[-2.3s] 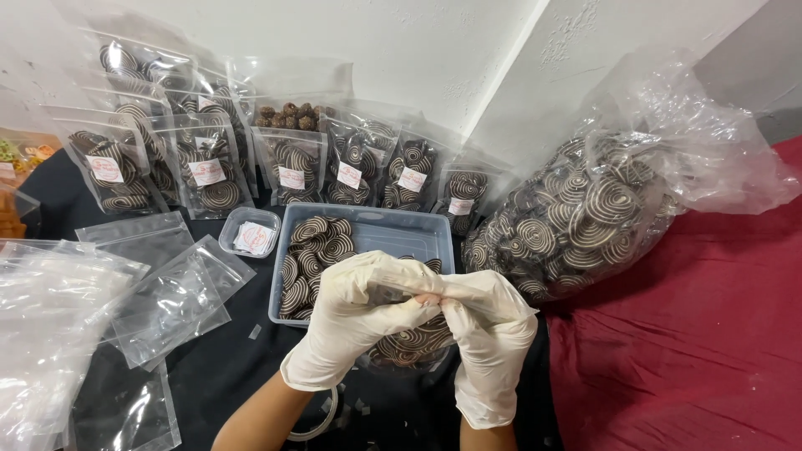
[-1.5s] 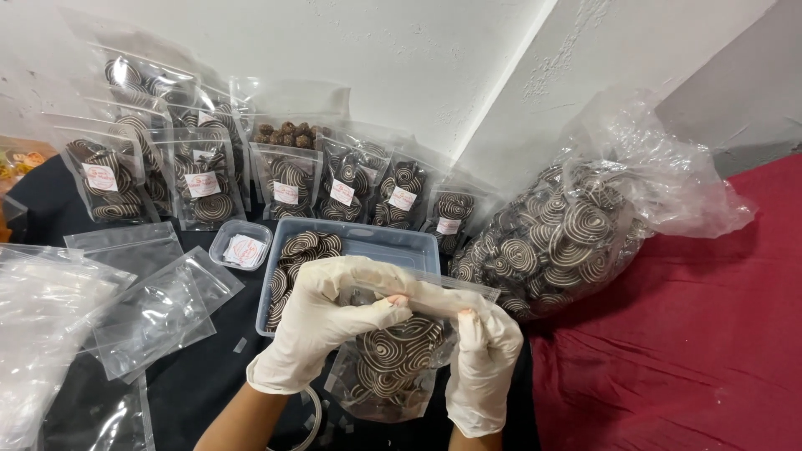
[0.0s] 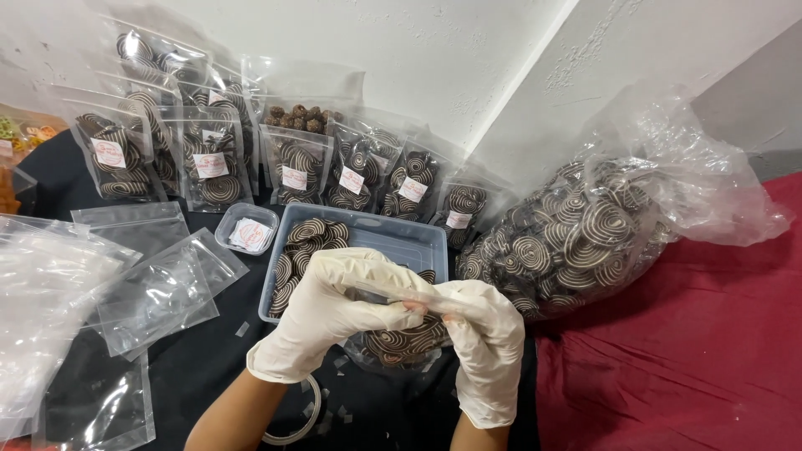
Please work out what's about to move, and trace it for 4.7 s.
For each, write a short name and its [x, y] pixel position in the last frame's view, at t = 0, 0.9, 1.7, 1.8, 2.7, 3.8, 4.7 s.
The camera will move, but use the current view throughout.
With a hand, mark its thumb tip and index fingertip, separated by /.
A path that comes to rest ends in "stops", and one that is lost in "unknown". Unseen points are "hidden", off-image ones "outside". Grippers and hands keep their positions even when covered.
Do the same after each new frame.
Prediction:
clear zip pouch of spiral cookies: [403, 333] [394, 320] [410, 310] [409, 311] [410, 314] [407, 338] outside
left hand: [421, 322]/[424, 296] [421, 307]/[418, 285] [408, 274]/[427, 256] [408, 272]/[424, 256] [419, 278]/[418, 263] [402, 300]/[427, 274] [390, 414]/[383, 398]
right hand: [448, 307]/[432, 298] [429, 289]/[419, 283] [458, 271]/[454, 275] [456, 272]/[451, 274] [451, 275]/[441, 270] [475, 292]/[443, 284] [386, 413]/[387, 404]

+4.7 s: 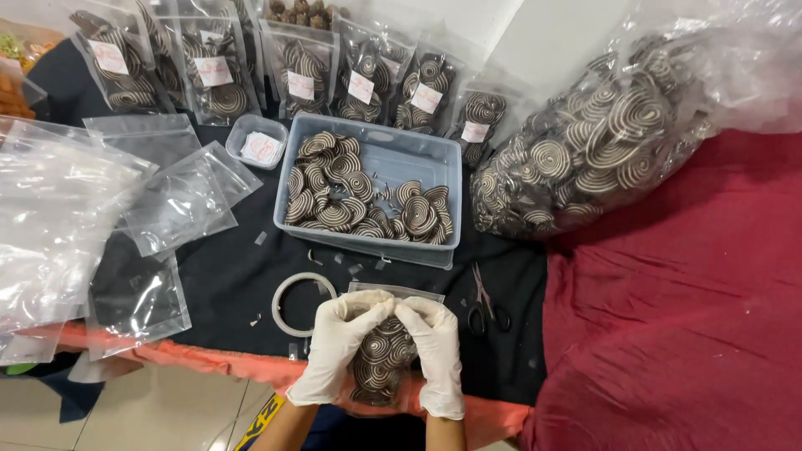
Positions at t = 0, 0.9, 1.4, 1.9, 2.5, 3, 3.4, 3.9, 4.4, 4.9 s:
clear zip pouch of spiral cookies: [382, 347] [398, 316] [389, 316] [387, 322] [391, 322] [388, 322] stops
left hand: [399, 304]/[394, 292] [393, 342]/[382, 296] [397, 323]/[391, 275] [408, 315]/[392, 277] [414, 313]/[391, 272] [405, 309]/[392, 274] [404, 308]/[393, 274] [393, 310]/[386, 271] [328, 266]/[340, 239] [255, 143]/[255, 142]
right hand: [396, 308]/[398, 300] [427, 302]/[447, 277] [397, 288]/[400, 260] [391, 291]/[395, 261] [404, 302]/[412, 272] [401, 307]/[408, 272] [391, 299]/[397, 269] [393, 307]/[401, 272] [417, 343]/[435, 297] [376, 400]/[407, 322]

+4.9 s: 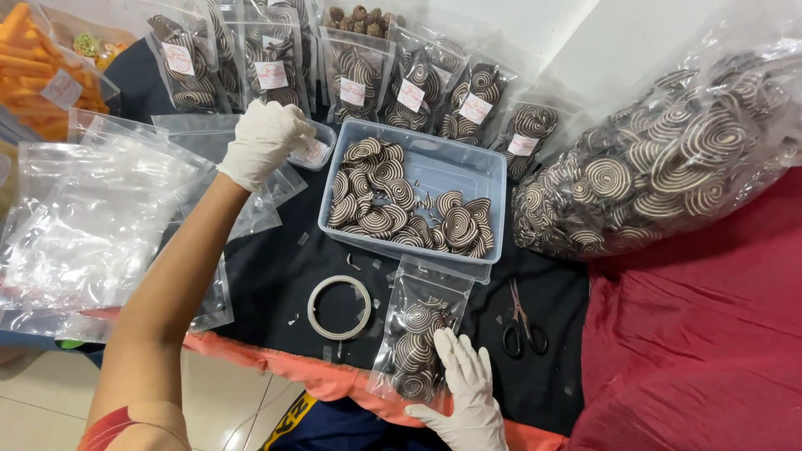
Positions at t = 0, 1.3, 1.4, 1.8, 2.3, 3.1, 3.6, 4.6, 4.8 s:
clear zip pouch of spiral cookies: [421, 331] [420, 342] [421, 345] [421, 341] [419, 359] [415, 339] [419, 339] [426, 342] [426, 342]
small white label with red print: hidden hidden hidden hidden hidden hidden hidden [443, 327] [429, 336]
left hand: [302, 147]/[302, 146] [442, 306]/[443, 289] [439, 310]/[441, 292] [424, 300]/[431, 273] [403, 308]/[423, 277] [325, 177]/[323, 151] [323, 142]/[325, 140] [389, 348]/[382, 283] [358, 350]/[357, 277]
right hand: [405, 413]/[441, 336] [438, 310]/[438, 299] [441, 313]/[441, 307] [458, 304]/[445, 299] [461, 311]/[433, 316] [451, 301]/[465, 279] [435, 363]/[450, 325] [450, 334]/[457, 317] [436, 336]/[439, 325]

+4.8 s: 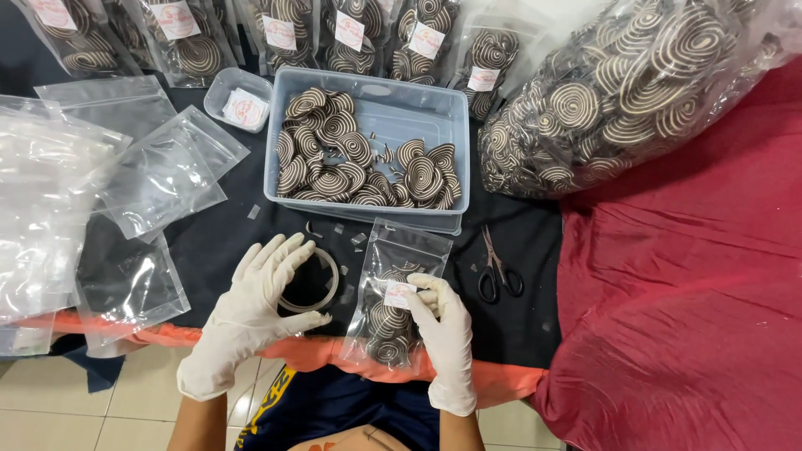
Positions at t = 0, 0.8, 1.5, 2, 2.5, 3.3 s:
roll of clear tape: [306, 278] [342, 288] [414, 290] [416, 295] [397, 317] [400, 345]
left hand: [326, 320]/[313, 244] [362, 338]/[318, 241] [442, 329]/[392, 269] [434, 333]/[397, 275] [424, 367]/[407, 264] [418, 385]/[435, 277]
right hand: [407, 294]/[410, 282] [431, 304]/[426, 285] [454, 322]/[467, 294] [473, 326]/[477, 325] [465, 312]/[455, 326] [447, 256]/[441, 262]

